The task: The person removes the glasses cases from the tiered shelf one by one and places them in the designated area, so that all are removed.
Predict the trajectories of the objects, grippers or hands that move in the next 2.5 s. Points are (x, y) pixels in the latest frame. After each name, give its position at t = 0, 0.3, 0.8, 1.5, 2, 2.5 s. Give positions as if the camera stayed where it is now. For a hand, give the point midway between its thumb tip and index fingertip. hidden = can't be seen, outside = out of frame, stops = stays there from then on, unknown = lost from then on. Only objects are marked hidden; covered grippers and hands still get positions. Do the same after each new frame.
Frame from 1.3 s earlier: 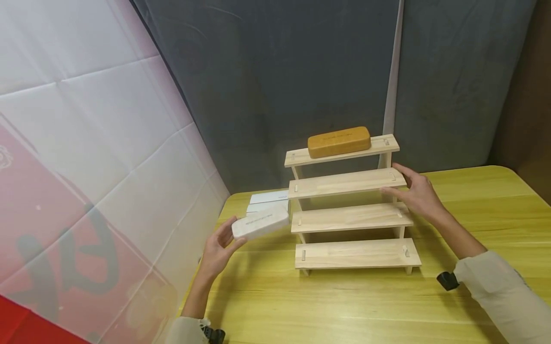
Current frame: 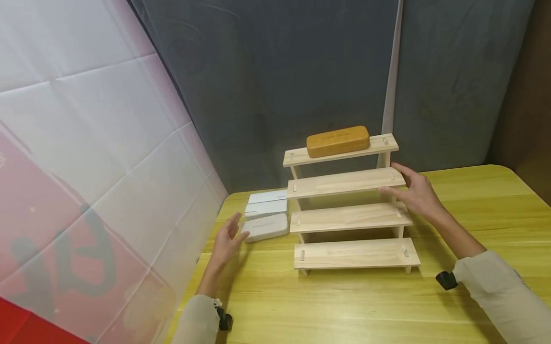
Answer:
left hand: (233, 222) (233, 224) (241, 230) (241, 227) stops

